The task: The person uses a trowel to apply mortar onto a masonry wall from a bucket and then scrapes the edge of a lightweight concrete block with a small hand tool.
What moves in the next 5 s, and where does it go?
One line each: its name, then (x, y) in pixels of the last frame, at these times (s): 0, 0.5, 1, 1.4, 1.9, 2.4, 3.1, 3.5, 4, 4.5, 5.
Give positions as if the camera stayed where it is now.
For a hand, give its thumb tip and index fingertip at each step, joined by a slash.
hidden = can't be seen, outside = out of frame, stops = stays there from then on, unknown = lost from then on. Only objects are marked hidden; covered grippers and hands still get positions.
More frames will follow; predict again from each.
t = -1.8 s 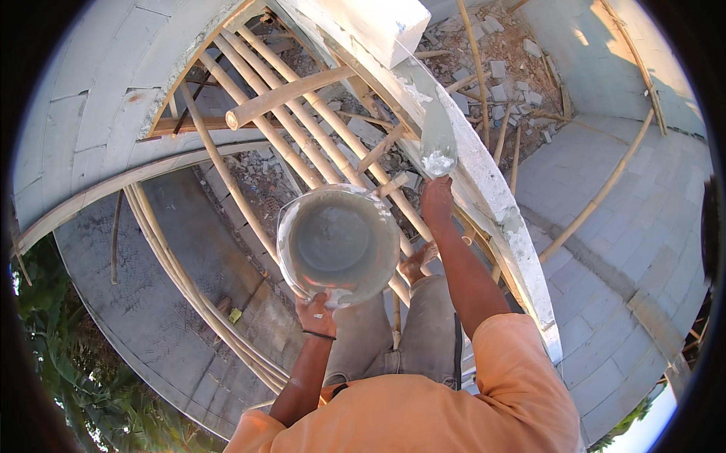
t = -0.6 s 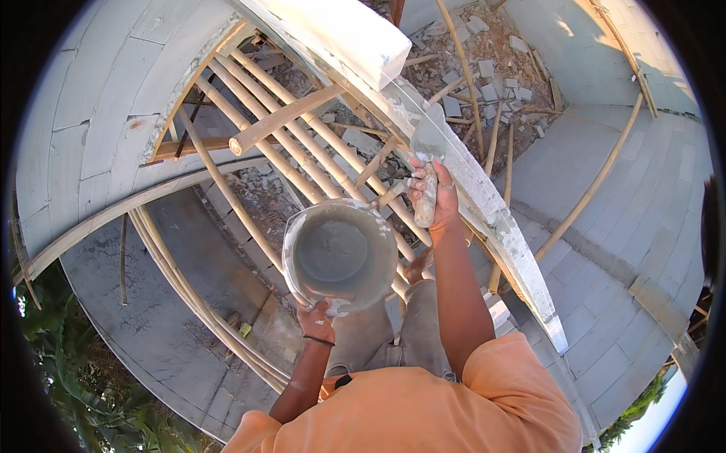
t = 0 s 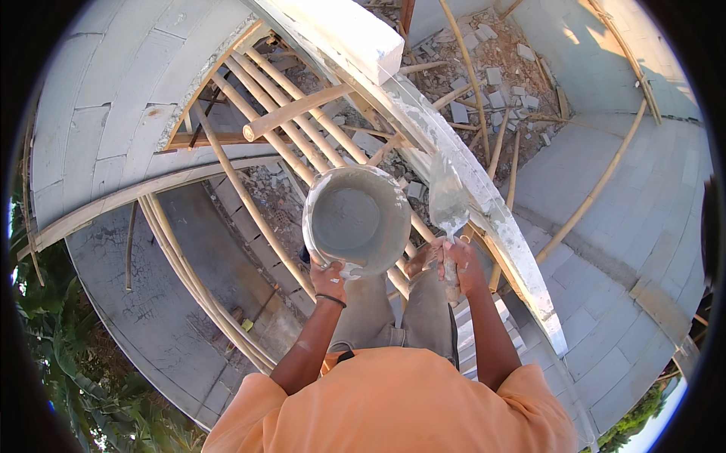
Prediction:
mortar-coated plastic bucket: (356, 221) (401, 229) (386, 195) (345, 189) (327, 207) (340, 210) (355, 222) (338, 232) (370, 214) (413, 213) (388, 224)
wooden-handled steel trowel: (449, 220) (422, 244) (439, 209) (461, 164) (451, 152) (433, 147) (423, 147) (429, 166) (419, 224) (453, 235) (490, 216)
left hand: (340, 264)/(326, 245) (381, 270)/(367, 250) (370, 235)/(355, 219) (330, 226)/(314, 208) (313, 246)/(298, 227) (323, 251)/(307, 231) (340, 265)/(323, 243) (325, 274)/(310, 255) (351, 252)/(338, 230) (395, 247)/(381, 226) (371, 261)/(355, 236)
right hand: (448, 239)/(438, 243) (432, 264)/(434, 262) (448, 231)/(441, 237) (461, 170)/(470, 174) (444, 167)/(442, 178) (428, 156)/(423, 166) (419, 163)/(415, 173) (427, 180)/(420, 190) (423, 247)/(433, 248) (462, 257)/(458, 265) (484, 222)/(489, 224)

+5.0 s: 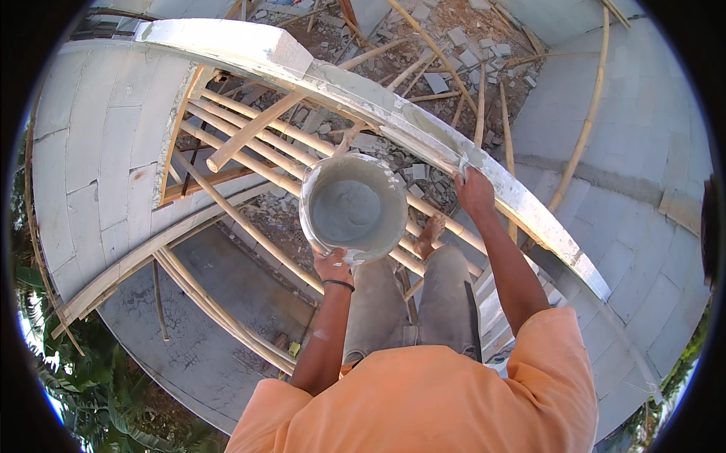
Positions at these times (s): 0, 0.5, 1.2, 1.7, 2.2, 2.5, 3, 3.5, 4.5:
mortar-coated plastic bucket: (353, 208) (336, 213) (307, 209) (328, 214) (350, 237) (344, 240) (350, 220) (429, 240) (406, 222)
wooden-handled steel trowel: (463, 165) (435, 155) (386, 131) (410, 134) (426, 179) (442, 142) (466, 212) (439, 243) (511, 208)
left hand: (345, 250)/(325, 230) (317, 253)/(305, 233) (290, 252)/(277, 230) (311, 262)/(295, 239) (344, 282)/(324, 263) (338, 283)/(323, 267) (336, 263)/(321, 242) (403, 279)/(395, 260) (394, 260)/(378, 243)
right hand: (458, 174)/(466, 175) (417, 168)/(426, 173) (389, 147)/(373, 152) (407, 157)/(406, 171) (427, 202)/(435, 207) (437, 170)/(447, 166) (461, 240)/(472, 235) (449, 265)/(452, 265) (508, 219)/(516, 216)

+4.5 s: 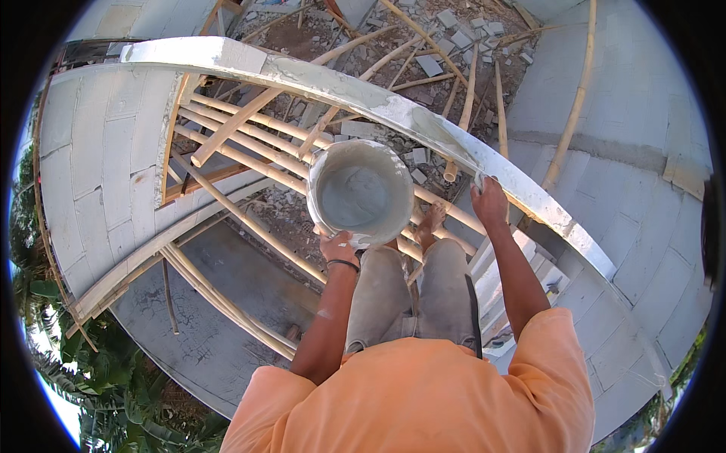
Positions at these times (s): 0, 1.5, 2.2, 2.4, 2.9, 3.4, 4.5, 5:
mortar-coated plastic bucket: (360, 194) (343, 211) (335, 213) (344, 218) (379, 212) (360, 182) (342, 215) (367, 230)
wooden-handled steel trowel: (476, 172) (433, 123) (406, 156) (432, 190) (405, 211) (438, 135) (435, 160) (455, 185)
left hand: (349, 232)/(334, 216) (331, 251)/(317, 234) (327, 253)/(314, 238) (336, 258)/(321, 243) (365, 248)/(352, 234) (353, 222)/(341, 212) (330, 255)/(316, 236) (362, 272)/(342, 253)
right hand: (473, 183)/(483, 180) (425, 145)/(435, 144) (410, 167)/(405, 182) (433, 204)/(430, 219) (417, 225)/(425, 231) (435, 150)/(447, 151) (433, 179)/(429, 186) (461, 204)/(456, 214)

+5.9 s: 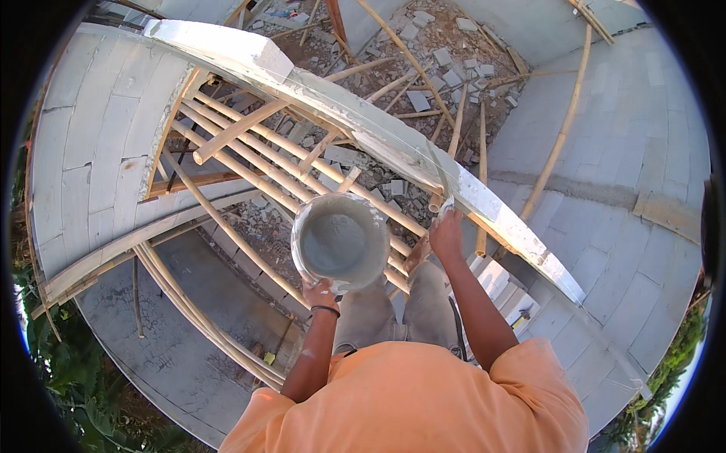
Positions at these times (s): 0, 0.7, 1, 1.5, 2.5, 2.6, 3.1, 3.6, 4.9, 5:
mortar-coated plastic bucket: (340, 242) (316, 241) (321, 243) (329, 243) (288, 257) (282, 246) (264, 222) (285, 222) (253, 217) (254, 210)
wooden-handled steel trowel: (447, 196) (479, 201) (435, 186) (425, 240) (445, 130) (434, 121) (401, 69) (450, 84) (295, 144) (292, 161)
left hand: (330, 280)/(317, 266) (304, 279)/(292, 265) (311, 280)/(296, 262) (317, 288)/(302, 271) (282, 298)/(273, 285) (276, 287)/(267, 274) (256, 264)/(245, 250) (282, 263)/(268, 255) (248, 251)/(239, 241) (248, 244)/(239, 235)
right hand: (437, 222)/(447, 214) (466, 221)/(476, 217) (429, 203)/(426, 212) (429, 263)/(430, 273) (465, 132)/(466, 135) (455, 122)/(458, 128) (416, 91)/(424, 95) (450, 107)/(456, 120) (294, 157)/(298, 169) (296, 177)/(300, 188)

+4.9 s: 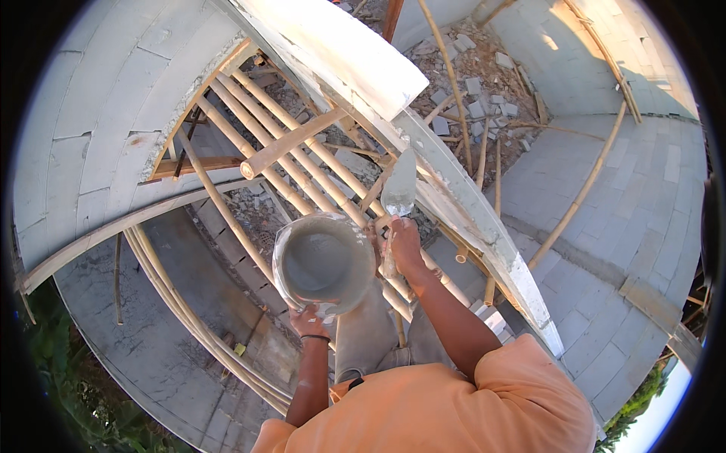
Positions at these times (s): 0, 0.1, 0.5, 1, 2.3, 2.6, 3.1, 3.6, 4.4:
mortar-coated plastic bucket: (324, 264) (329, 258) (365, 244) (377, 216) (261, 208) (316, 197) (375, 226) (352, 193) (293, 212)
wooden-handled steel trowel: (398, 202) (399, 226) (385, 252) (430, 253) (369, 137) (420, 221) (421, 253) (505, 179) (482, 40)
left hand: (316, 303)/(303, 288) (319, 296)/(306, 282) (336, 288)/(326, 271) (345, 256)/(332, 245) (245, 244)/(231, 224) (287, 240)/(272, 221) (338, 260)/(329, 244) (316, 234)/(308, 224) (280, 257)/(267, 242)
right hand: (397, 219)/(393, 229) (404, 249)/(400, 257) (391, 279)/(395, 269) (435, 287)/(437, 279) (313, 131)/(343, 141) (403, 272)/(403, 258) (428, 284)/(430, 279) (515, 211)/(518, 217) (505, 38)/(524, 44)

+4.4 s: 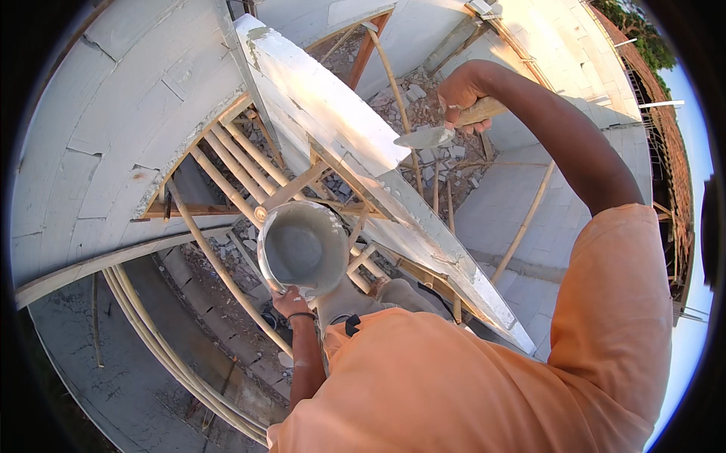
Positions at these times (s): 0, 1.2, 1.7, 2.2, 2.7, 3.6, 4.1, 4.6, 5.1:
mortar-coated plastic bucket: (303, 250) (300, 277) (363, 270) (372, 252) (354, 243) (347, 249) (337, 242) (306, 235) (311, 234)
wooden-handled steel trowel: (442, 133) (299, 216) (349, 269) (399, 246) (439, 155) (426, 109) (363, 246) (321, 232) (321, 232)
left hand: (295, 286)/(282, 276) (289, 317)/(271, 297) (343, 303)/(335, 292) (349, 285)/(343, 279) (340, 276)/(330, 269) (340, 279)/(333, 276) (332, 270)/(324, 266) (310, 259)/(302, 257) (313, 251)/(310, 254)
right hand: (455, 131)/(465, 132) (357, 238)/(354, 247) (395, 294)/(397, 291) (438, 275)/(441, 268) (460, 192)/(467, 185) (448, 112)/(444, 113) (369, 255)/(374, 248) (382, 291)/(379, 287) (391, 305)/(390, 304)

